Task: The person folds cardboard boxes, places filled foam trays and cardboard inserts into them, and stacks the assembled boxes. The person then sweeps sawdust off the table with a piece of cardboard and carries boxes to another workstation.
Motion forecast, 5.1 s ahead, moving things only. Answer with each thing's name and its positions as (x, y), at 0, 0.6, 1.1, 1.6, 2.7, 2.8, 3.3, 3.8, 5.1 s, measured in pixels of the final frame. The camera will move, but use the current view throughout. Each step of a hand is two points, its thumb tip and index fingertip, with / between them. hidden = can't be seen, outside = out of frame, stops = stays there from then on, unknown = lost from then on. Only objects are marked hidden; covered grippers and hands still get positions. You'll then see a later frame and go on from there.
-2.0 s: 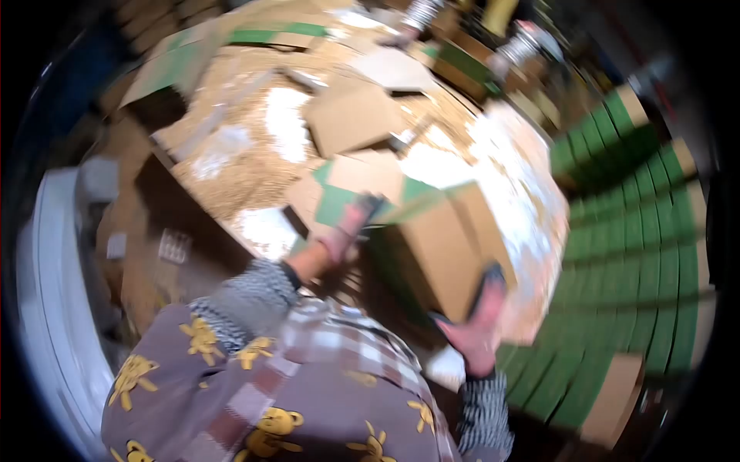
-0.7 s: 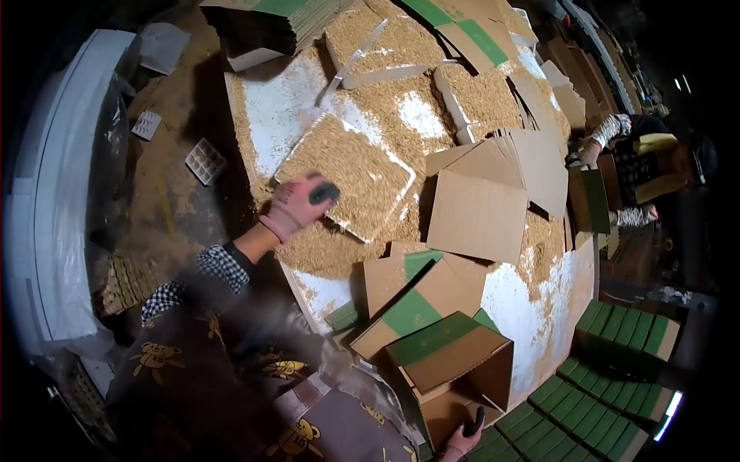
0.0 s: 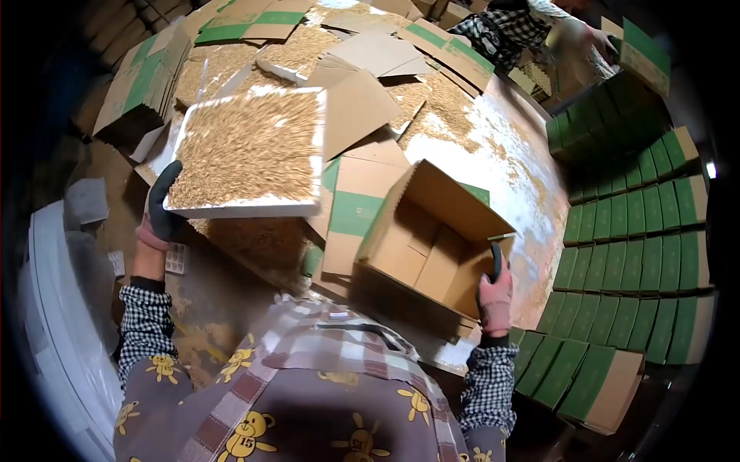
green and brown cardboard box: (430, 243) (431, 262) (424, 223) (431, 242) (497, 287) (585, 327) (616, 405) (620, 392) (620, 392)
green and brown cardboard box: (358, 208) (358, 208) (358, 208) (358, 208) (358, 208) (358, 208) (358, 208) (358, 208) (372, 233)
filled white foam tray: (249, 152) (431, 240) (424, 243) (424, 243) hidden hidden hidden hidden hidden
brown cardboard insert sheet: (353, 110) (353, 110) (337, 104) (419, 138) (494, 308) (588, 359) hidden hidden hidden
left hand: (173, 171)/(190, 160) (392, 237)/(378, 220) (350, 107)/(332, 78) (397, 187)/(410, 181) (438, 262)/(447, 253) (496, 277)/(508, 263) (614, 418)/(644, 399) (594, 418)/(609, 416) (345, 300)/(371, 266)
right hand: (485, 275)/(498, 244) (488, 289)/(512, 254) (483, 270)/(495, 238) (494, 259)/(504, 238) (541, 362)/(555, 336) (593, 431)/(605, 412) (588, 431)/(595, 423) (581, 437)/(586, 437) (439, 281)/(455, 263)

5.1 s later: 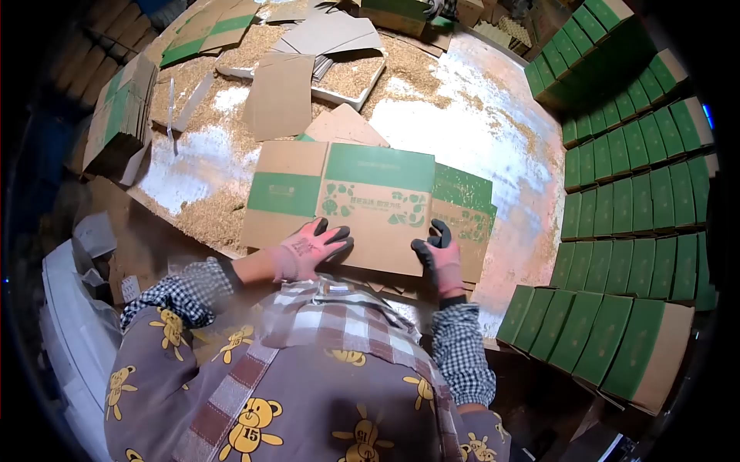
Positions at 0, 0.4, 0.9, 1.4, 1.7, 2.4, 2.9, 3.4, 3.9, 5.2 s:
green and brown cardboard box: (341, 206) (426, 239) (411, 200) (414, 209) (420, 206) (411, 207) (343, 196) (346, 206) (341, 194) (426, 197)
filled white foam tray: (347, 79) (347, 79) (347, 79) (347, 79) (347, 79) (347, 79) (347, 79) (352, 71) (466, 107) (414, 202)
brown cardboard insert sheet: (280, 97) (280, 97) (280, 97) (280, 97) (280, 97) (280, 97) (280, 97) (280, 97) (280, 97) (255, 96)
left hand: (323, 280)/(344, 241) (310, 284)/(345, 253) (366, 158)/(381, 129) (333, 245)/(390, 221) (371, 198)/(366, 152) (434, 303)/(453, 301) (281, 168)/(279, 139) (275, 172)/(276, 147) (285, 152)/(283, 136) (240, 112)/(233, 96)
right hand: (425, 247)/(440, 224) (576, 234)/(541, 206) (541, 220)/(551, 191) (464, 184)/(488, 150) (469, 186)/(492, 150) (485, 246)/(508, 216) (460, 183)/(465, 174) (379, 45)/(383, 50) (507, 135)/(503, 128) (462, 221)/(476, 211)

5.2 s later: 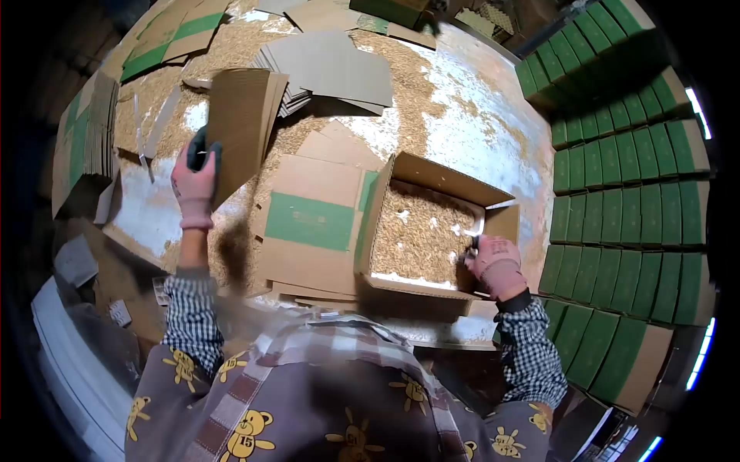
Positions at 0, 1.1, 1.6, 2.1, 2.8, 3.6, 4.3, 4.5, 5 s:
green and brown cardboard box: (434, 231) (435, 250) (668, 343) (655, 366) stops
green and brown cardboard box: (324, 225) (324, 225) (324, 225) (324, 225) (291, 225) (291, 297) (259, 241) (228, 237) (255, 218)
brown cardboard insert sheet: (237, 129) (432, 247) (690, 333) hidden hidden hidden hidden hidden hidden
left hand: (221, 152)/(210, 132) (380, 215)/(373, 196) (661, 356)/(667, 316) (622, 361)/(640, 348) (230, 240)/(202, 208) (217, 330)/(248, 308) (233, 264)/(238, 195) (243, 210)/(245, 176) (206, 212)/(214, 160)
right hand: (471, 257)/(483, 244) (477, 275)/(498, 242) (626, 423)/(632, 413) (615, 412)/(622, 409) (375, 263)/(396, 231) (460, 261)/(476, 231) (360, 198)/(384, 161) (302, 313)/(325, 241) (343, 302)/(392, 275)

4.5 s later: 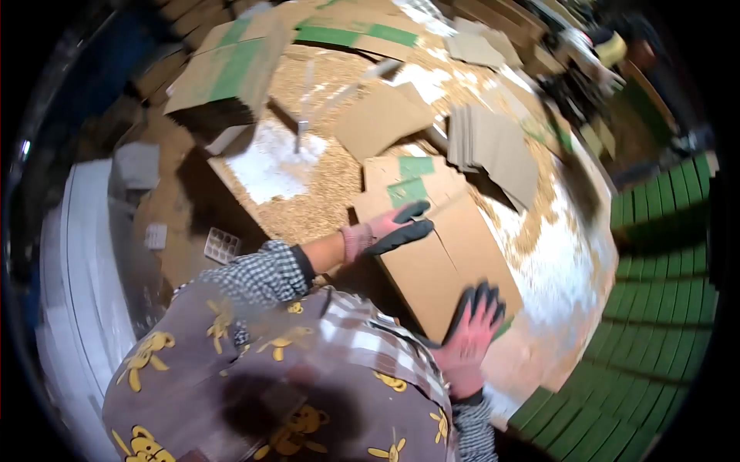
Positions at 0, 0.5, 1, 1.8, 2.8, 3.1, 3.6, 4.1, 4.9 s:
green and brown cardboard box: (434, 254) (479, 253) (459, 274) (463, 264) (459, 286) (475, 291) (425, 347) (476, 314) (482, 305)
filled white foam tray: hidden hidden hidden (329, 170) (331, 171) (322, 188) (493, 296) (487, 294) (477, 303)
brown cardboard insert sheet: (379, 120) (379, 120) (379, 120) (379, 120) (379, 120) (379, 120) (379, 120) (379, 120) (448, 107)
left hand: (425, 234)/(425, 206) (475, 237)/(489, 203) (379, 141)/(385, 123) (309, 94)/(314, 78) (312, 140)/(303, 128) (289, 165)/(297, 154) (462, 256)/(487, 238) (466, 274)/(460, 260) (450, 167)/(459, 150)
right hand: (432, 335)/(484, 288) (451, 339)/(497, 331) (478, 334)/(502, 310) (491, 319)/(507, 293) (501, 331)/(518, 301) (508, 341)/(525, 313) (502, 337)/(517, 319) (517, 348)/(539, 319) (525, 335)/(539, 319)

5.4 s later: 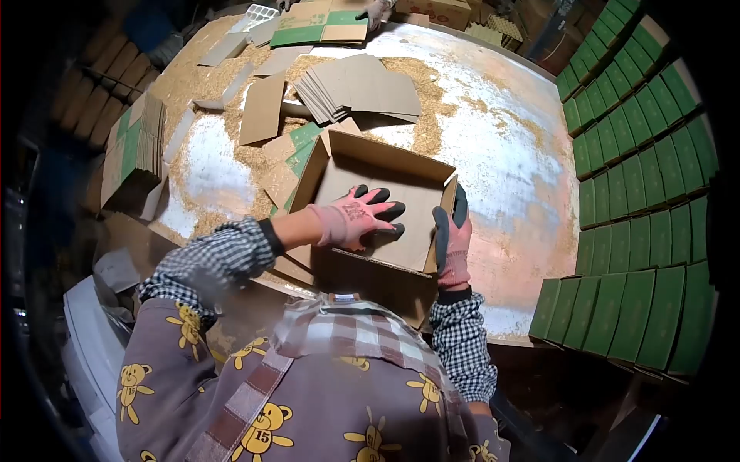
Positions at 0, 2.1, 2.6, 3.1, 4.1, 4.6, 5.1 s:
green and brown cardboard box: (331, 227) (331, 227) (331, 227) (353, 243) (304, 204) (328, 183) (339, 177)
stack of green cardboard boxes: (613, 314) (674, 341) (654, 328) (625, 310) stops
right hand: (441, 208)/(450, 192) (555, 324)/(566, 344) unknown

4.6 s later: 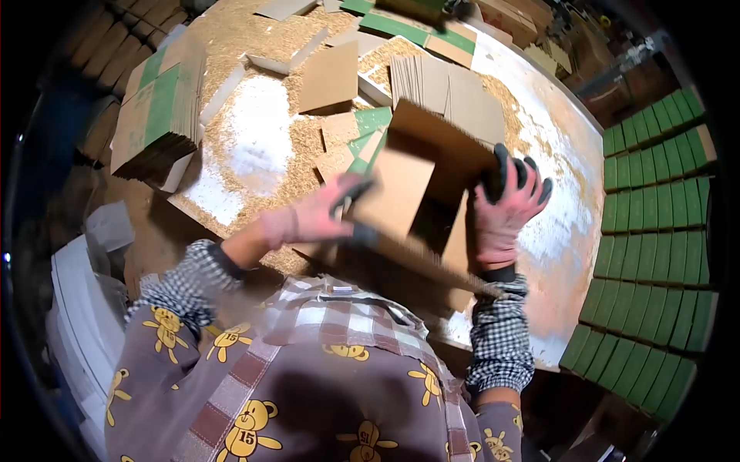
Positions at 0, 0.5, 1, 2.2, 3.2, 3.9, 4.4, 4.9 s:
green and brown cardboard box: (422, 196) (428, 195) (401, 181) (425, 204) (444, 214) (428, 237) (509, 232) (484, 214)
filled white foam tray: hidden hidden hidden (267, 168) (449, 203) hidden hidden hidden
brown cardboard insert sheet: (330, 77) (330, 77) (330, 77) (330, 77) (330, 77) (484, 193) (449, 221) (410, 211)
left hand: (358, 229)/(368, 171) (418, 190)/(440, 166) (317, 87)/(319, 69) (224, 169)/(226, 161) (404, 177)/(391, 164) (409, 176)/(430, 175) (430, 237)/(455, 221) (391, 188)/(380, 166)
right hand: (480, 186)/(507, 155) (435, 289)/(469, 260) (459, 253)/(471, 219) (492, 248)/(492, 219) (498, 246)/(513, 214) (493, 243)/(507, 221) (503, 242)/(519, 206) (460, 233)/(484, 217)

